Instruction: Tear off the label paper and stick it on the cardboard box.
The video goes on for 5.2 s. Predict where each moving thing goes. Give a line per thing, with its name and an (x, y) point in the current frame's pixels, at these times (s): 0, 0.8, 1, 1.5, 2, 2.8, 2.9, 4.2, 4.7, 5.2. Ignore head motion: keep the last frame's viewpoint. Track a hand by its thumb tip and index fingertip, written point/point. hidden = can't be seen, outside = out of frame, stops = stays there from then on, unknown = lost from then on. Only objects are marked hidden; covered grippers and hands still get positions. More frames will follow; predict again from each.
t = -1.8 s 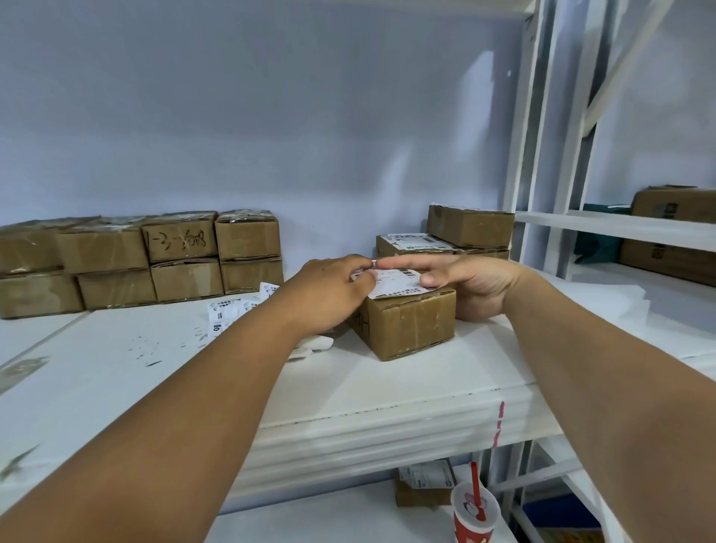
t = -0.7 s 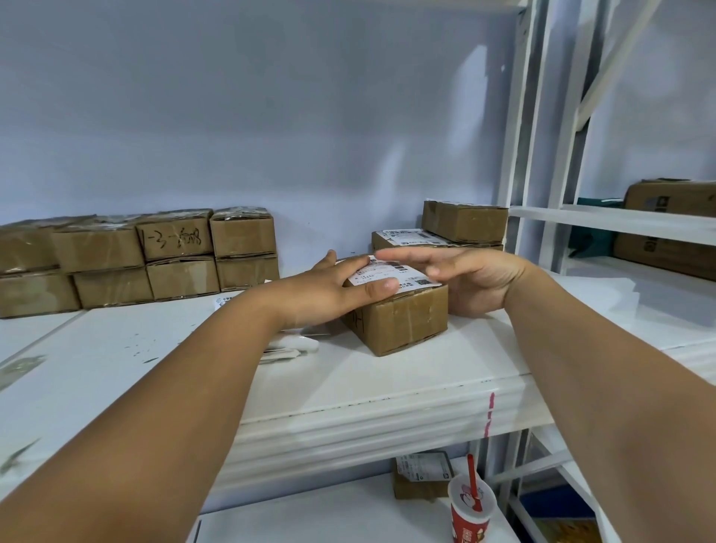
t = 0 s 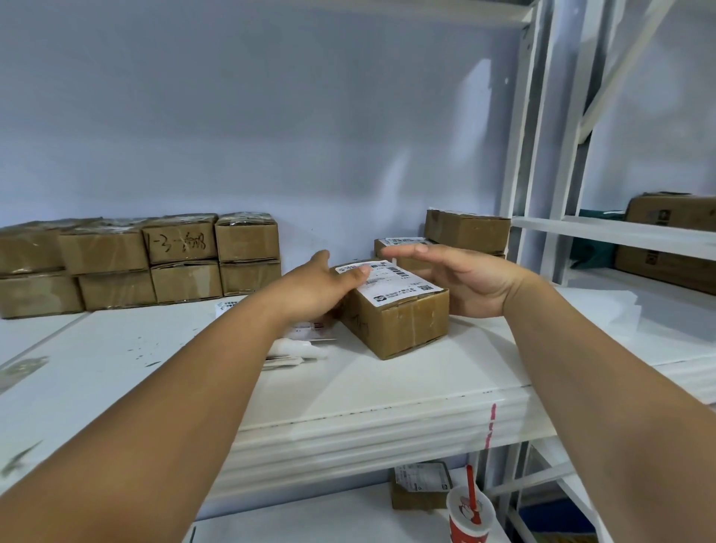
small cardboard box with white label: (392, 308) (387, 223) (404, 213) (414, 213) (425, 232) (423, 228) stops
small cardboard box marked 3-3: (247, 236) (247, 236) (247, 236) (247, 236) (247, 236) (247, 236) (247, 236) (246, 231) (244, 202) (316, 200)
left hand: (369, 262)/(338, 256) (395, 222)/(351, 190) (416, 206)/(376, 187) (415, 209)/(389, 203) (430, 231)/(398, 208) (424, 248)/(391, 193) (423, 234)/(390, 183) (236, 218)/(224, 190) (252, 214)/(223, 212) (272, 211)/(282, 216)
right hand: (402, 253)/(378, 255) (434, 197)/(403, 210) (485, 196)/(461, 220) (467, 244)/(484, 207) (470, 240)/(479, 209) (471, 239)/(490, 200) (475, 228)/(488, 191) (272, 222)/(273, 214) (277, 235)/(289, 220) (351, 211)/(351, 204)

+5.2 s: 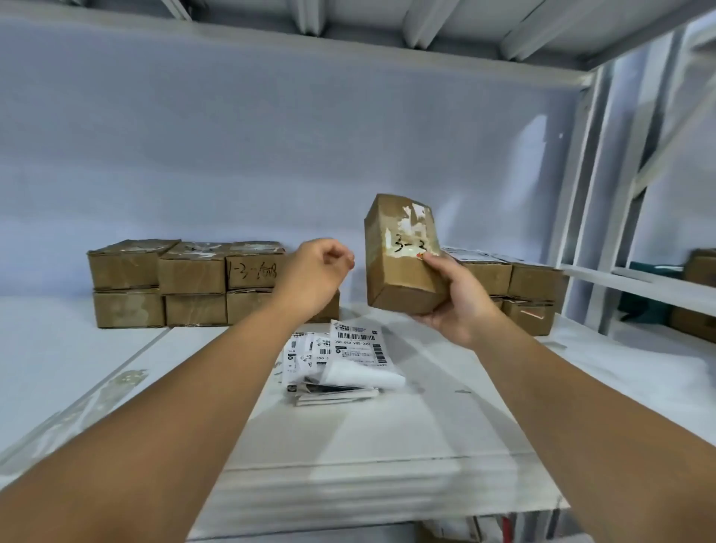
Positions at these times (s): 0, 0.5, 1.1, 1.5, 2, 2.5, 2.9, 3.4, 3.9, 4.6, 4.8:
small cardboard box marked 3-3: (404, 254) (462, 345) (470, 373) stops
white shipping label: (359, 345) (359, 345) (355, 340) (332, 332) (342, 329) (341, 323) (343, 330) (348, 293) (348, 281) (309, 258) (308, 258)
left hand: (349, 254)/(356, 258) (359, 340)/(349, 335) (341, 345)/(330, 318) (336, 351)/(330, 326) (314, 334)/(308, 326) (318, 339)/(310, 326) (331, 350)/(312, 335) (332, 348)/(314, 336) (323, 275)/(319, 267) (275, 270)/(275, 260) (280, 270)/(288, 266)
right hand: (418, 258)/(416, 249) (443, 317)/(446, 323) (427, 280)/(414, 275) (338, 337)/(323, 329) (353, 317)/(340, 305) (353, 339)/(347, 292) (364, 333)/(350, 292) (380, 299)/(361, 273) (374, 294)/(368, 263) (364, 280)/(356, 282) (357, 290)/(351, 282)

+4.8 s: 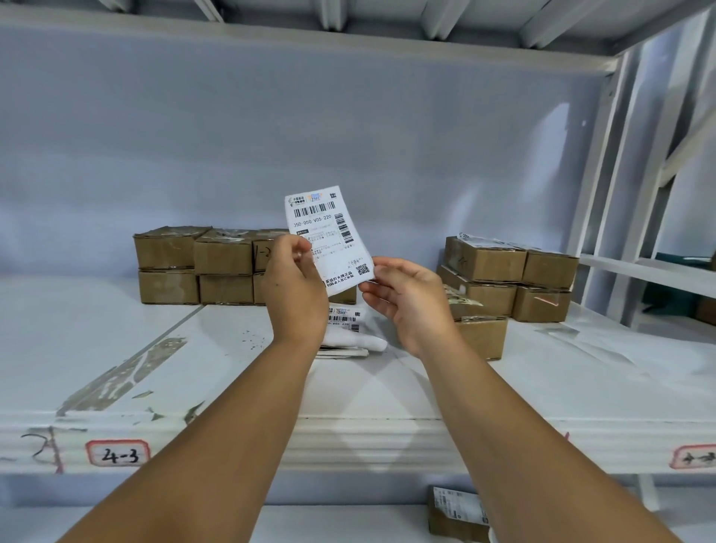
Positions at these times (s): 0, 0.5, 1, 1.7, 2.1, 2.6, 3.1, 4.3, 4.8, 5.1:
white shipping label: (328, 240) (362, 230) (365, 229) (401, 233) (356, 258) (321, 260) (289, 261) (463, 232) (494, 250) (474, 255)
translucent label backing paper: hidden hidden hidden hidden (377, 262) (375, 261) (406, 257) (570, 278) (574, 324) (607, 351)
left hand: (302, 250)/(309, 246) (363, 272)/(365, 259) (367, 270)/(368, 259) (365, 272)/(373, 259) (329, 262)/(342, 267) (283, 273)/(298, 266) (245, 279)/(254, 269) (432, 224)/(447, 229) (468, 239)/(475, 247) (453, 245)/(460, 252)
right hand: (372, 270)/(366, 262) (371, 266)/(371, 258) (370, 272)/(370, 262) (366, 271)/(375, 264) (383, 273)/(383, 263) (417, 273)/(390, 264) (457, 266)/(438, 249) (606, 280)/(613, 264) (631, 297)/(618, 301) (647, 307)/(630, 301)

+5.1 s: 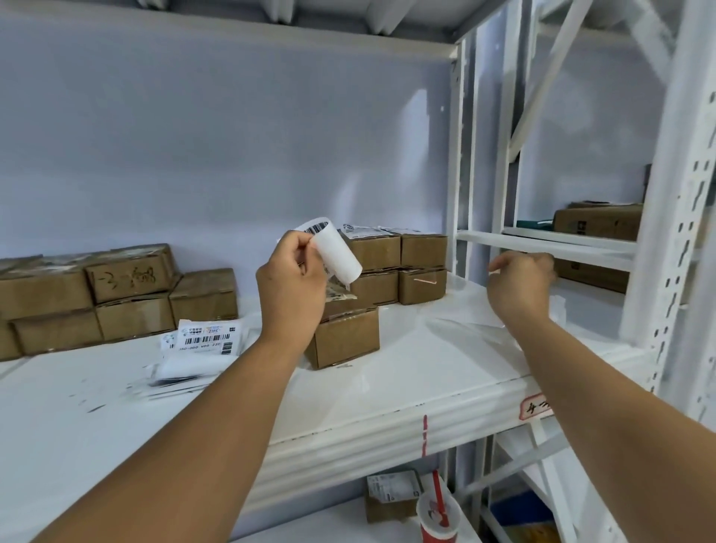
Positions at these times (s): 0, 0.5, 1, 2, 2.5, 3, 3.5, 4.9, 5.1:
white shipping label: (332, 250) (320, 220) (339, 222) (347, 253) (326, 252) (325, 274) (321, 278) (319, 282) (316, 282)
left hand: (309, 241)/(317, 248) (328, 245)/(332, 236) (360, 257)/(322, 209) (307, 263)/(326, 247) (311, 274)/(308, 260) (312, 290)/(312, 270) (323, 300)/(307, 276) (319, 300)/(309, 274) (320, 300)/(313, 289)
right hand: (500, 273)/(487, 270) (353, 212)/(330, 233) (346, 225)/(328, 229) (357, 257)/(352, 244) (352, 275)/(343, 260) (363, 284)/(333, 275) (349, 283)/(329, 277) (334, 293)/(324, 287) (332, 295)/(321, 287)

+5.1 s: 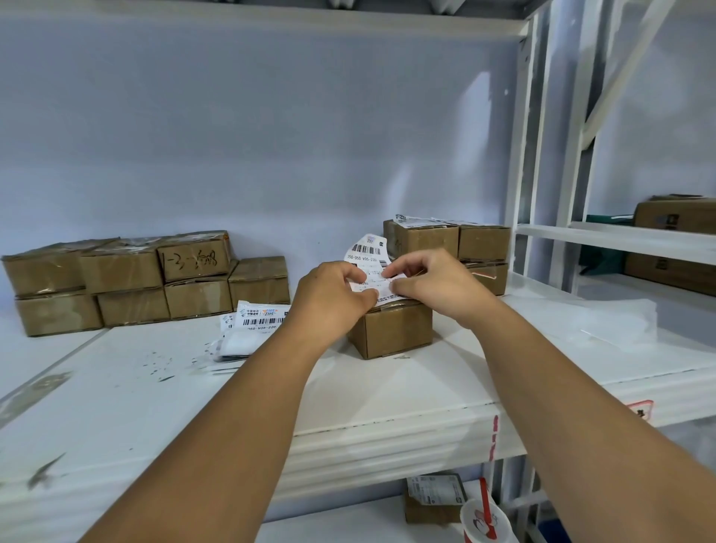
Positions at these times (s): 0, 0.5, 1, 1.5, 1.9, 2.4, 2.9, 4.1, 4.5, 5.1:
small cardboard box marked 3-3: (390, 322) (390, 322) (390, 322) (371, 327) (377, 331) (389, 335) (388, 339) (354, 266) (375, 234) (354, 272)
white shipping label: (373, 270) (372, 268) (377, 287) (369, 293) (379, 295) (390, 304) (387, 306) (355, 251) (376, 223) (349, 253)
left hand: (378, 288)/(369, 277) (378, 287)/(398, 279) (356, 279)/(370, 284) (347, 284)/(360, 283) (394, 296)/(373, 275) (393, 293)/(378, 280) (378, 288)/(367, 283) (319, 238)/(294, 231) (377, 269)/(346, 251) (355, 266)/(345, 266)
right hand: (388, 284)/(377, 275) (388, 284)/(373, 282) (387, 285)/(375, 274) (388, 285)/(375, 289) (387, 285)/(374, 283) (383, 282)/(370, 278) (386, 286)/(373, 282) (381, 260)/(369, 252) (402, 236)/(395, 230) (390, 286)/(390, 274)

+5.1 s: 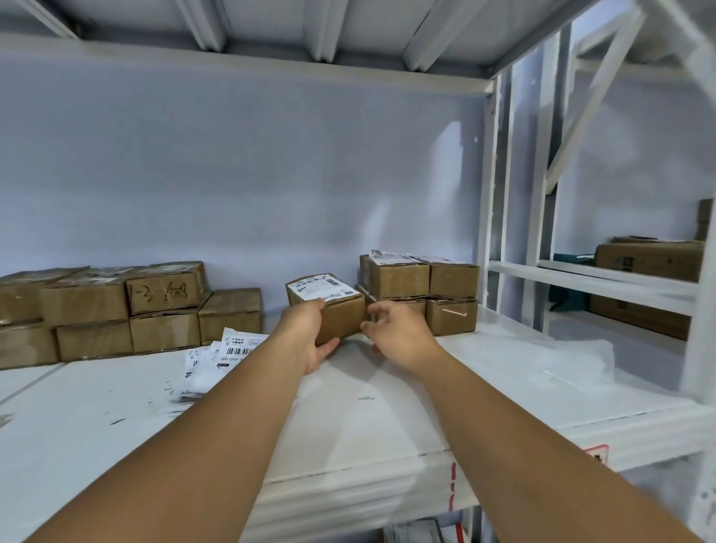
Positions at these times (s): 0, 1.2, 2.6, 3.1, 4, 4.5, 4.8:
small cardboard box marked 3-3: (327, 307) (342, 313) (290, 315) (290, 315) (290, 315) hidden hidden
small taped cardboard box: (230, 313) (230, 313) (246, 310) (239, 309) (277, 234) (343, 296) (345, 325)
white shipping label: (322, 288) (339, 296) (331, 296) (331, 296) hidden hidden hidden
left hand: (327, 301)/(318, 301) (338, 308)/(321, 292) (238, 302)/(238, 304) (232, 290)/(231, 290) (272, 241)/(267, 232) (341, 297)/(317, 275) (323, 286)/(324, 280)
right hand: (361, 322)/(363, 310) (362, 335)/(354, 309) (262, 304)/(278, 298) (254, 303)/(270, 299) (307, 257)/(306, 252) (357, 285)/(344, 285) (345, 288)/(343, 288)

